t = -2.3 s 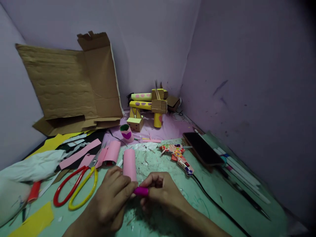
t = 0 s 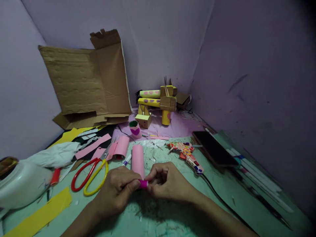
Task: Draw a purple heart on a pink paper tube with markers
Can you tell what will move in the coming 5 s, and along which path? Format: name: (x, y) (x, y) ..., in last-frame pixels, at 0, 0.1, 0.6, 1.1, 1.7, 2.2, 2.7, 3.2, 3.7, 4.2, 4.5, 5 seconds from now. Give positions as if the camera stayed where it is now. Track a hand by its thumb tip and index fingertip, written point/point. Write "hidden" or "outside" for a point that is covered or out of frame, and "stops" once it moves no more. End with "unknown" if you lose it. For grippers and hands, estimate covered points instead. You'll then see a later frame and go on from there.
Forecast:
magenta marker: (142, 184) (142, 186) (145, 185) (143, 184) (140, 175) (141, 182) (141, 177) (142, 173) (140, 180) (146, 175) (142, 178) (141, 181)
left hand: (139, 179)/(142, 192) (140, 180)/(141, 194) (144, 183)/(145, 191) (135, 180)/(138, 184) (138, 170)/(132, 187) (141, 176)/(132, 194) unknown
right hand: (144, 192)/(148, 184) (144, 192)/(148, 185) (149, 191)/(151, 188) (159, 184)/(160, 188) (149, 178)/(146, 178) (151, 188)/(145, 192) (150, 185)/(149, 181) (145, 179)/(145, 174) (140, 185)/(135, 177) (148, 177)/(143, 178) (144, 176)/(142, 176) (143, 177)/(141, 177)

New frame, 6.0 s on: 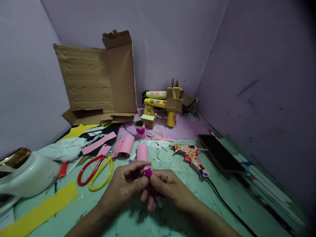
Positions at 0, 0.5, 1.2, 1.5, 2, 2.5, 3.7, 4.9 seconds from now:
magenta marker: (151, 179) (143, 173) (137, 169) (138, 165) (145, 169) (146, 177) (141, 175) (140, 176)
clear marker cap: (159, 201) (157, 189) (162, 184) (162, 175) hidden hidden (164, 180) (157, 175)
left hand: (150, 179)/(150, 167) (142, 169)/(142, 162) (135, 167)/(137, 167) (136, 160)/(136, 161) (142, 167)/(143, 165) (144, 176)/(150, 172) (144, 175)/(145, 174) (143, 177)/(143, 176)
right hand: (149, 174)/(142, 190) (152, 175)/(146, 197) (148, 192)/(154, 191) (151, 181)/(153, 178) (158, 166)/(157, 178) (154, 171)/(155, 192) (158, 176)/(156, 161) (153, 181)/(152, 170)

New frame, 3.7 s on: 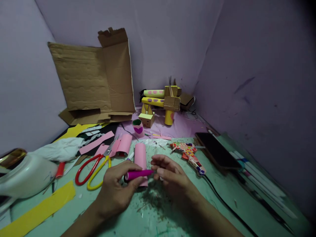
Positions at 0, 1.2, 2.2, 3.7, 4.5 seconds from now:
magenta marker: (139, 174) (137, 175) (136, 173) (147, 181) (148, 188)
clear marker cap: (161, 178) (154, 173) (152, 173) hidden hidden
left hand: (141, 173)/(143, 172) (141, 176)/(140, 174) (139, 171)/(139, 172) (140, 186)/(143, 190) (144, 192)/(141, 196)
right hand: (156, 174)/(153, 159) (151, 179)/(149, 169) (151, 174)/(144, 174) (152, 185)/(144, 183) (155, 200)/(145, 189)

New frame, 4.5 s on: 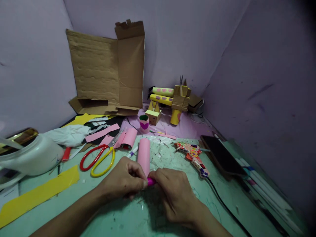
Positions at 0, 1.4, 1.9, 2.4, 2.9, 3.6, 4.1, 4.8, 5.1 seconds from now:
magenta marker: (152, 182) (170, 166) (171, 179) (165, 181) (163, 189) (170, 173) (163, 181) (165, 173) (168, 166)
red marker: (66, 155) hidden (160, 170) (156, 172) (153, 180) (161, 166) (154, 174) (152, 172) (126, 138)
right hand: (157, 194)/(147, 182) (160, 167)/(166, 172) (154, 177)/(152, 177) (154, 176)/(149, 176) (153, 184)/(147, 183) (156, 170)/(153, 171) (150, 179)/(146, 179) (150, 178)/(148, 173) (157, 167)/(157, 161)

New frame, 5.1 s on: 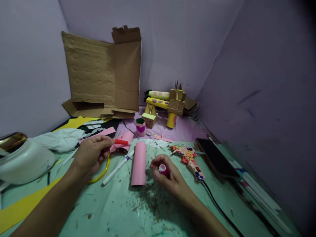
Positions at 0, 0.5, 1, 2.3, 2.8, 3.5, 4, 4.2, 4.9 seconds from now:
magenta marker: (164, 170) (154, 178) (152, 189) (157, 176) (152, 188) (145, 183) (152, 179) (153, 180) (152, 183)
left hand: (118, 142)/(114, 144) (146, 178)/(150, 185) (143, 192)/(148, 199) (129, 162)/(129, 162) (145, 195)/(149, 192) (140, 187)/(141, 192) (142, 174)/(146, 178) (146, 178)/(149, 185) (147, 184)/(149, 192)
right hand: (153, 172)/(153, 165) (146, 182)/(151, 186) (145, 197)/(149, 197) (155, 181)/(152, 180) (153, 194)/(148, 187) (146, 188)/(146, 183) (152, 184)/(147, 178) (153, 185)/(147, 178) (152, 188)/(145, 180)

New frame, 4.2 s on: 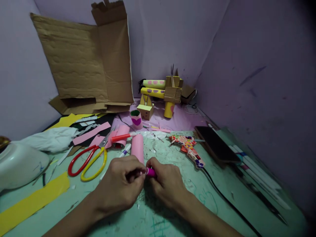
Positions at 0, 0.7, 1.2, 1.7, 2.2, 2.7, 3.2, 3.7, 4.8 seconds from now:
magenta marker: (151, 172) (151, 176) (149, 177) (147, 175) (161, 155) (144, 132) (144, 135) stops
red marker: (120, 138) (120, 138) (120, 138) (120, 138) (120, 138) (114, 135) (127, 144) (135, 145) (145, 150)
clear marker cap: hidden hidden hidden hidden hidden (137, 131) (143, 133) (151, 136) (151, 136)
left hand: (143, 172)/(146, 178) (144, 178)/(146, 186) (142, 180)/(143, 186) (140, 182)/(139, 185) (106, 137)/(109, 134) (111, 138)/(115, 136) (121, 148)/(126, 144) (126, 149)/(126, 146) (129, 155)/(132, 159)
right hand: (152, 177)/(146, 171) (151, 180)/(144, 172) (151, 182)/(145, 177) (148, 180)/(144, 175) (152, 156)/(154, 157) (149, 136)/(145, 131) (141, 135)/(135, 132) (141, 153)/(133, 150) (145, 146)/(142, 158)

